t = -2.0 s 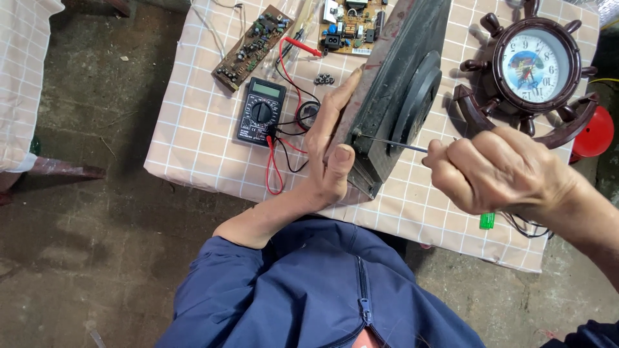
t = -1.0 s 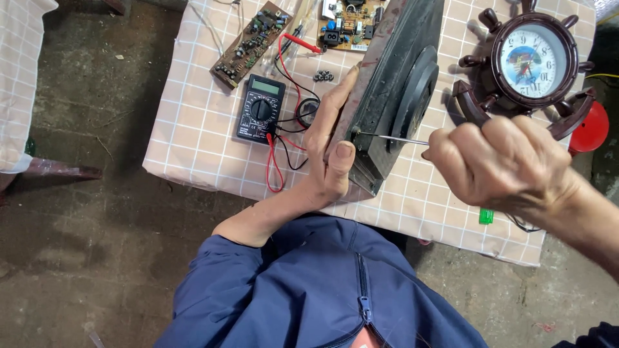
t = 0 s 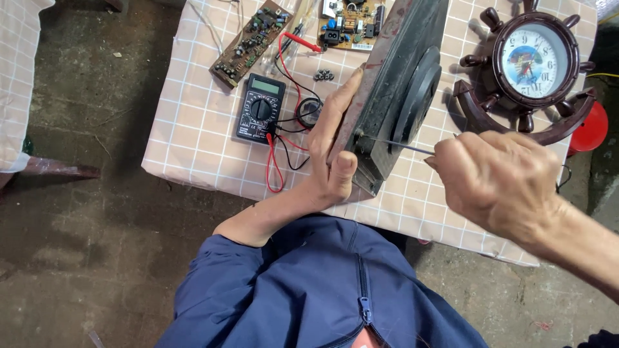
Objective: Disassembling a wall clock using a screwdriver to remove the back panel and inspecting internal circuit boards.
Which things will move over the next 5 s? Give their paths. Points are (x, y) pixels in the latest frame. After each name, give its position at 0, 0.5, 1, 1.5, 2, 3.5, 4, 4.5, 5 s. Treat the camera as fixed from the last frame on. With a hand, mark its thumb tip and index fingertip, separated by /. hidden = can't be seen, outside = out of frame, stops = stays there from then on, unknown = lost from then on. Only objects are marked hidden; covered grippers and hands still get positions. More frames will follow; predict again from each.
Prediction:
square wall clock with red-brown frame and black back: (390, 85) (385, 88) (392, 83) (396, 86) (406, 81) (421, 81) (426, 84) (424, 81) (420, 85)
screwdriver with red and clear handle: (431, 153) (435, 150) (440, 145) (440, 149) (435, 150) (440, 158) (460, 145) (431, 158) (447, 136)
left hand: (345, 157)/(354, 78) (345, 156)/(352, 78) (348, 160)/(358, 77) (349, 158)/(358, 76) (353, 162)/(363, 78) (365, 158)/(378, 73) (372, 159)/(384, 75) (360, 146)/(378, 65) (362, 154)/(377, 72)
right hand: (446, 137)/(466, 171) (440, 158)/(452, 146) (456, 130)/(471, 156) (447, 156)/(454, 144) (458, 147)/(458, 148) (447, 139)/(454, 178) (495, 132)/(483, 141) (437, 146)/(451, 184) (473, 126)/(464, 135)

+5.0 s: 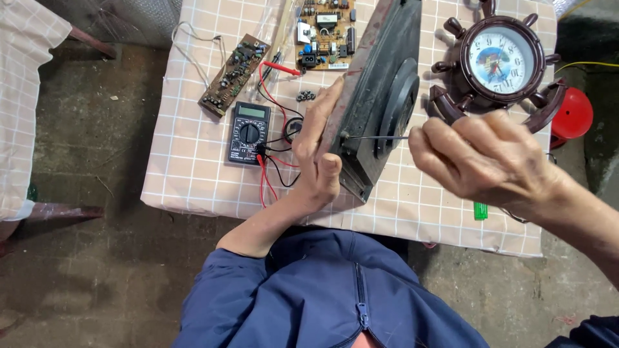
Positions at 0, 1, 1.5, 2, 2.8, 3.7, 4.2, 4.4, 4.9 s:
square wall clock with red-brown frame and black back: (372, 97) (385, 101) (380, 98) (381, 98) (383, 101) (381, 95) (378, 98) (385, 98) (385, 97)
screwdriver with red and clear handle: (408, 138) (431, 148) (412, 154) (418, 150) (416, 157) (412, 153) (420, 147) (424, 149) (431, 144)
left hand: (328, 161)/(337, 89) (345, 164)/(351, 91) (337, 160)/(346, 88) (340, 162)/(347, 89) (342, 169)/(351, 95) (336, 162)/(347, 94) (338, 165)/(346, 91) (345, 165)/(352, 93) (346, 166)/(353, 92)
right hand: (429, 126)/(423, 136) (443, 143)/(443, 147) (414, 142)/(411, 156) (428, 149)/(428, 147) (421, 144)/(422, 176) (416, 136)/(415, 164) (439, 141)/(429, 144) (441, 134)/(432, 136) (434, 134)/(433, 142)

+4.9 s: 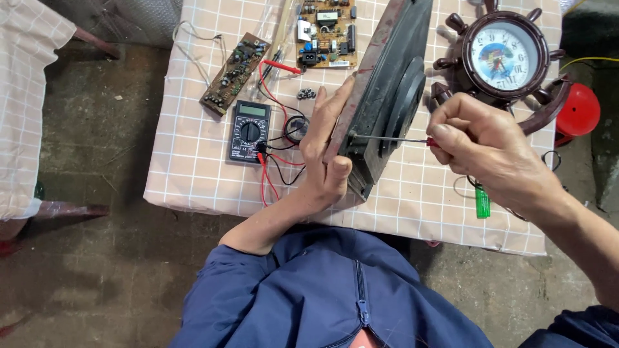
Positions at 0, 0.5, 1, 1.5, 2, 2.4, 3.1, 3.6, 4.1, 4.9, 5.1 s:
square wall clock with red-brown frame and black back: (380, 95) (386, 103) (386, 104) (381, 105) (376, 101) (361, 96) (359, 100) (362, 95) (356, 101) (358, 97) (356, 102)
screwdriver with red and clear handle: (428, 142) (428, 151) (421, 152) (421, 151) (420, 157) (416, 154) (416, 152) (423, 143) (414, 150) (412, 146) (408, 149)
left hand: (340, 165)/(348, 90) (344, 167)/(349, 92) (334, 156)/(353, 96) (334, 159)/(353, 98) (332, 161)/(352, 99) (322, 161)/(343, 98) (323, 169)/(343, 105) (325, 174)/(346, 107) (318, 168)/(340, 104) (316, 173)/(338, 105) (314, 172)/(336, 105)
right hand: (432, 133)/(431, 141) (439, 157)/(448, 145) (442, 161)/(454, 149) (443, 144)/(435, 147) (440, 151)/(452, 165) (430, 146)/(448, 174) (427, 147)/(436, 153) (429, 135)/(449, 159) (421, 153)/(431, 148) (420, 130)/(423, 154) (412, 135)/(411, 154)

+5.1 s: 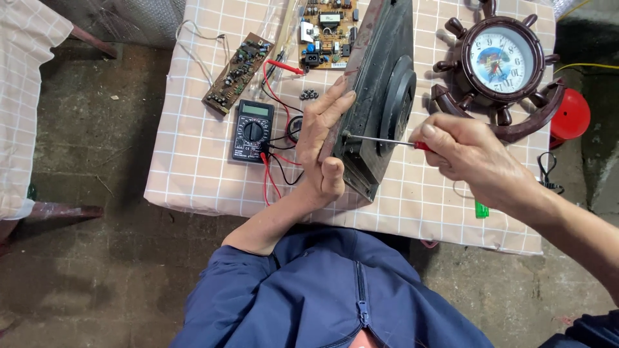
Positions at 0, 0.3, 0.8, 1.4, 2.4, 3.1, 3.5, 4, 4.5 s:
square wall clock with red-brown frame and black back: (371, 96) (369, 94) (370, 90) (380, 92) (408, 102) (387, 86) (401, 93) (400, 99) (418, 107)
screwdriver with red and clear handle: (416, 145) (421, 144) (410, 143) (431, 142) (444, 159) (435, 147) (442, 152) (437, 148) (449, 156)
left hand: (331, 165)/(349, 99) (332, 166)/(349, 100) (332, 164)/(350, 99) (346, 168)/(362, 102) (369, 181)/(384, 109) (349, 168)/(365, 100) (360, 175)/(375, 104) (354, 176)/(372, 105) (375, 199)/(391, 111)
right hand: (421, 131)/(419, 150) (443, 134)/(433, 141) (414, 127)/(418, 158) (449, 129)/(446, 137) (467, 145)/(472, 170) (438, 134)/(461, 154) (445, 161)/(460, 141) (452, 136)/(457, 144) (482, 153)/(461, 149)

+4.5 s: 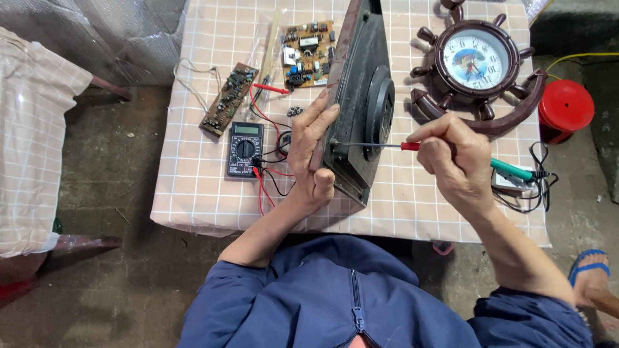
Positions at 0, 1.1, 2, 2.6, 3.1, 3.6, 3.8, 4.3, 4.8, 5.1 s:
square wall clock with red-brown frame and black back: (354, 102) (367, 98) (418, 97) (466, 128) (480, 137) (468, 139) (471, 140) (447, 140) (433, 134) (438, 136)
screwdriver with red and clear handle: (403, 146) (417, 151) hidden hidden hidden hidden hidden hidden hidden hidden
left hand: (325, 184)/(337, 109) (346, 187)/(353, 116) (398, 207)/(429, 131) (373, 159)/(401, 133) (384, 143)/(377, 126) (376, 147)/(368, 138) (371, 148)/(370, 141) (364, 145)/(364, 139) (358, 145)/(357, 132) (356, 141)/(354, 127)
right hand: (429, 139)/(415, 139) (440, 150)/(445, 143) (374, 219)/(413, 177) (489, 183)/(523, 186) (518, 191)/(536, 188) (516, 203)/(527, 193) (525, 192)/(537, 180) (523, 195)/(526, 176) (516, 182)/(517, 166) (522, 178)/(521, 167)

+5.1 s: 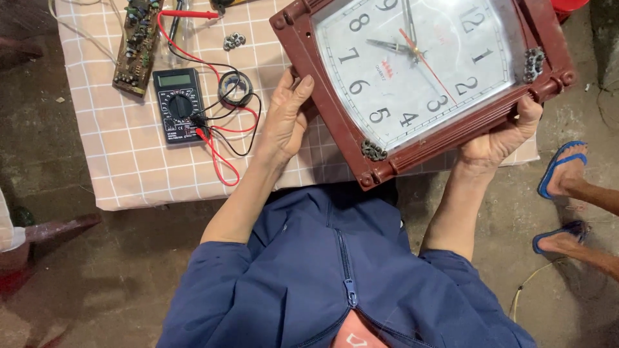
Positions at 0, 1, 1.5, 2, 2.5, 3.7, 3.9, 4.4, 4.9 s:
square wall clock with red-brown frame and black back: (418, 56) (423, 71) (436, 46) (439, 49) (374, 73) (230, 73) (201, 78) (193, 78) (185, 81)
screwdriver with red and clear handle: hidden hidden hidden hidden hidden (401, 125) (345, 127) (298, 122) (295, 124)
left hand: (311, 80)/(308, 58) (304, 72)/(290, 71) (302, 68)/(299, 45) (314, 70)/(315, 49) (402, 200)/(344, 71) (190, 166)/(181, 117) (164, 195)/(142, 95) (168, 193)/(152, 109) (170, 197)/(150, 110)
right hand: (523, 97)/(522, 83) (536, 103)/(541, 79) (555, 110)/(553, 97) (544, 122)/(548, 94) (401, 167)/(430, 114) (456, 122)/(427, 107) (360, 118)/(361, 112) (312, 120)/(319, 107) (309, 122)/(316, 109)

